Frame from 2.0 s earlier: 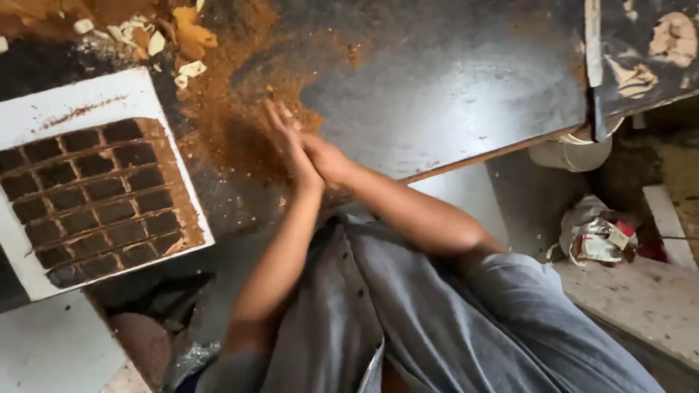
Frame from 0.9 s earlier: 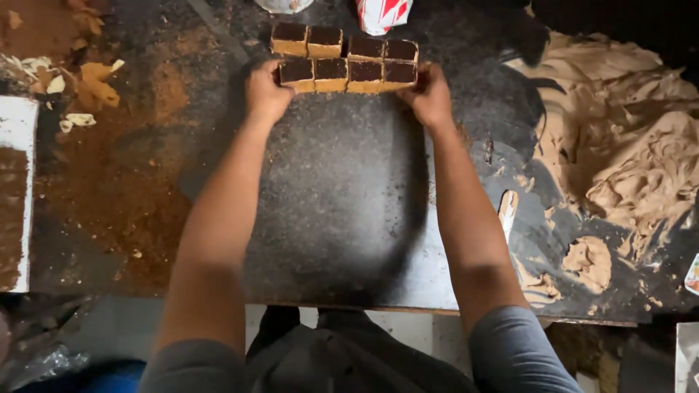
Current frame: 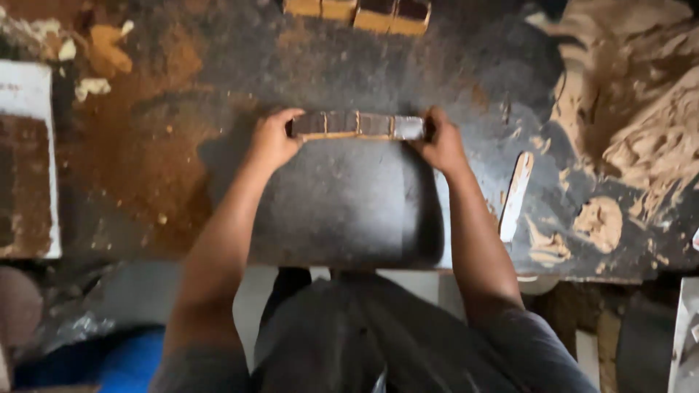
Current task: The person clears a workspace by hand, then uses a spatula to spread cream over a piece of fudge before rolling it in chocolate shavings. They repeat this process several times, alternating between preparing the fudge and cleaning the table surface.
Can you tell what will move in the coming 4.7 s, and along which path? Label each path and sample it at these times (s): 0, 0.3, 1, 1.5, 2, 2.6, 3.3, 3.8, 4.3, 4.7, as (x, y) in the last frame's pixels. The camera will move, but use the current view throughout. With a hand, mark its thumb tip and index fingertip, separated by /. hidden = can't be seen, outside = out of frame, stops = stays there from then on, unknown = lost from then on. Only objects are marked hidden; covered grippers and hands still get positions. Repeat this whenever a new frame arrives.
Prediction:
row of chocolate-topped fudge pieces: (357, 127) (349, 218) (380, 237) (351, 237) (358, 247) (364, 257) (351, 255) (365, 247) (356, 239) (353, 241)
long metal spatula with black handle: (514, 207) (514, 207) (514, 207) (486, 180) (501, 232) (474, 215) (506, 235) (426, 243) (449, 229) (419, 253)
left hand: (305, 136)/(302, 111) (292, 226)/(294, 203) (371, 264)/(373, 233) (386, 263)/(380, 234) (394, 242)/(378, 229) (400, 253)/(392, 228) (307, 236)/(276, 215) (297, 238)/(296, 220) (287, 236)/(291, 217) (278, 231)/(287, 216)
right hand: (410, 140)/(423, 122) (406, 234)/(411, 209) (415, 232)/(438, 219) (486, 224)/(501, 214) (512, 273)/(520, 263) (498, 254)/(501, 249) (530, 282)/(524, 275) (421, 289)/(423, 285) (439, 277)/(445, 268) (407, 294)/(406, 288)

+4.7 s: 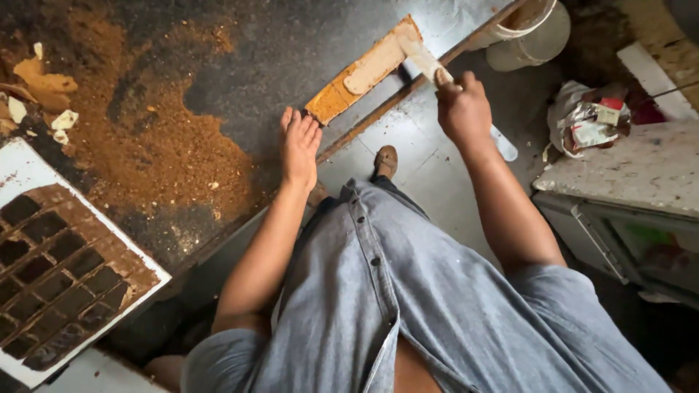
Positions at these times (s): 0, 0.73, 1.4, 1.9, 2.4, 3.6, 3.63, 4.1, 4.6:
row of chocolate-topped fudge pieces: (363, 72) (361, 56) stops
long metal spatula with black handle: (435, 72) (361, 124) (420, 76) outside (445, 52) outside outside outside outside
left hand: (293, 118)/(292, 109) (284, 113)/(294, 106) (267, 115)/(281, 113) (259, 99)/(264, 102) (292, 109)/(294, 103) (181, 103)/(176, 95) (172, 98)/(159, 95) (117, 149)/(105, 122) (111, 192)/(107, 164)
right hand: (444, 96)/(441, 92) (379, 148)/(377, 136) (442, 100)/(441, 93) outside (450, 83)/(449, 73) outside outside (130, 112)/(102, 74) (155, 53)/(154, 62)

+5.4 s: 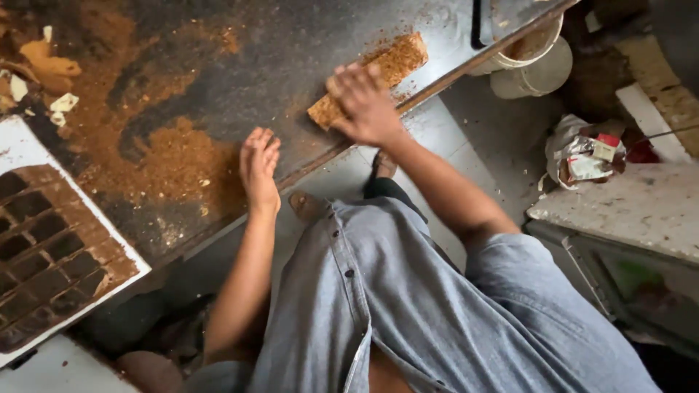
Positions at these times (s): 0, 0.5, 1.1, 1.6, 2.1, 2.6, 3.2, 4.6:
row of chocolate-topped fudge pieces: (369, 76) (366, 108) (357, 78) (352, 51) (340, 50) (352, 57) stops
long metal spatula with black handle: (478, 22) (478, 22) (478, 22) outside (523, 4) (595, 42) (606, 33) (534, 57)
left hand: (256, 143)/(259, 130) (310, 126)/(298, 135) (314, 127)/(298, 119) (307, 86)/(287, 88) (396, 63)/(388, 35) (491, 54)/(493, 20) (495, 43)/(494, 8) (318, 94)/(262, 91)
right hand: (331, 121)/(332, 76) (414, 69)/(425, 49) (408, 70)/(413, 30) (456, 8)/outside (516, 31)/(526, 7) (578, 62)/(587, 51) (617, 56)/(606, 34) (540, 81)/(532, 86)

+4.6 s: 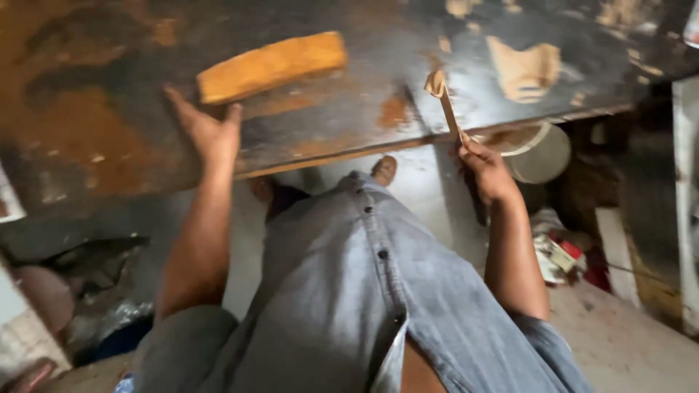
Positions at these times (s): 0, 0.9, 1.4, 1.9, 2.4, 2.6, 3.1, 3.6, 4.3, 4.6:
row of chocolate-topped fudge pieces: (272, 68) (311, 66) (315, 75) (335, 70) stops
long metal spatula with black handle: (454, 126) (374, 79) (347, 80) (284, 91) (260, 111) (278, 98) (344, 81) (379, 66) (341, 107) outside
left hand: (237, 104)/(175, 87) (248, 109)/(245, 85) (236, 99)/(232, 78) (187, 77)/(226, 70) (181, 75)/(234, 73) (182, 77)/(238, 75) (181, 71)/(239, 68) (193, 68)/(247, 70) (192, 62)/(253, 62) (125, 104)/(154, 89)
right hand: (461, 150)/(455, 153) (382, 108)/(390, 100) (358, 113)/(359, 105) (296, 123)/(301, 118) (285, 142)/(287, 138) (297, 133)/(299, 124) (353, 117)/(353, 105) (390, 99)/(393, 89) (367, 129)/(360, 121) (469, 17)/(485, 4)

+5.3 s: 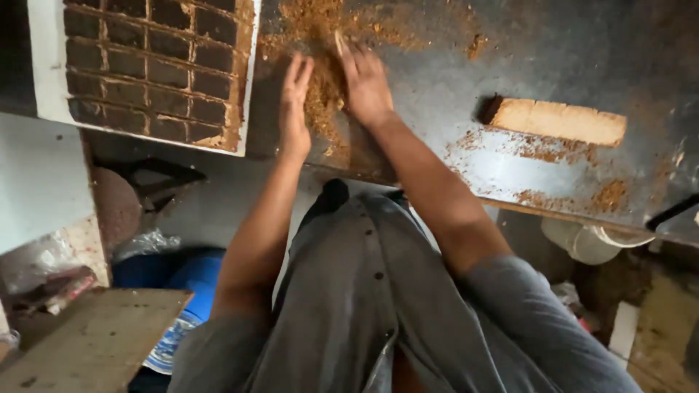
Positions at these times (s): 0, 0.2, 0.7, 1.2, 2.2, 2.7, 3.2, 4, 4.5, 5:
row of chocolate-topped fudge pieces: (555, 121) (555, 121) (555, 121) (572, 137) (578, 162) (483, 127) outside outside (195, 19) (195, 19)
left hand: (293, 100)/(299, 63) (288, 102)/(298, 70) (363, 113)/(374, 90) (432, 122)/(436, 108) (512, 163)/(525, 131) (415, 130)/(422, 98) outside outside (317, 129)/(316, 56) (481, 218)/(479, 149)
right hand: (339, 88)/(344, 40) (355, 74)/(354, 59) (587, 102)/(572, 100) (491, 137)/(522, 104) (589, 177)/(626, 147) (511, 138)/(532, 118) (277, 4)/outside outside (557, 155)/(582, 150) (558, 130)/(584, 111)

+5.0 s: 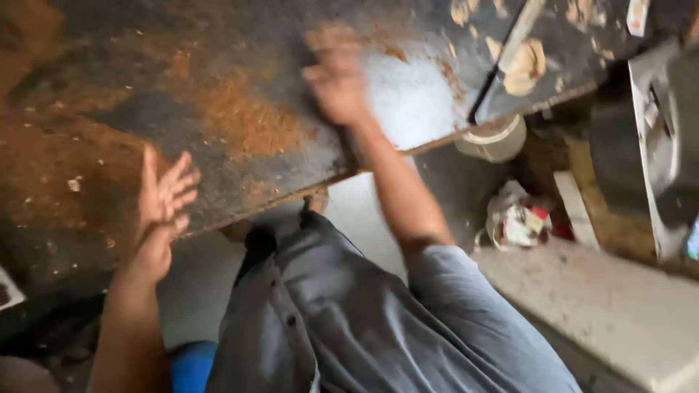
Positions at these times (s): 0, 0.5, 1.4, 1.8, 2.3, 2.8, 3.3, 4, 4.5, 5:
row of chocolate-topped fudge pieces: outside outside outside outside outside (259, 66) (283, 149) (300, 166) (281, 177) (352, 196)
long metal spatula with black handle: (507, 57) (507, 57) (507, 57) (507, 57) (507, 57) (507, 57) (507, 57) (507, 57) (481, 93) (535, 142)
left hand: (183, 221)/(146, 152) (159, 238)/(132, 187) (47, 191)/(47, 161) (93, 13)/outside outside (222, 80)/(220, 57) (251, 169)/(225, 143) (259, 183)/(249, 161) (250, 184)/(242, 174) (416, 173)/(419, 148)
right hand: (314, 76)/(323, 46) (293, 108)/(296, 76) (53, 118)/(75, 75) (203, 38)/outside outside (313, 72)/(298, 40) (336, 153)/(346, 125) (356, 127)/(376, 110) (474, 105)/(491, 95) (527, 173)/(529, 168)

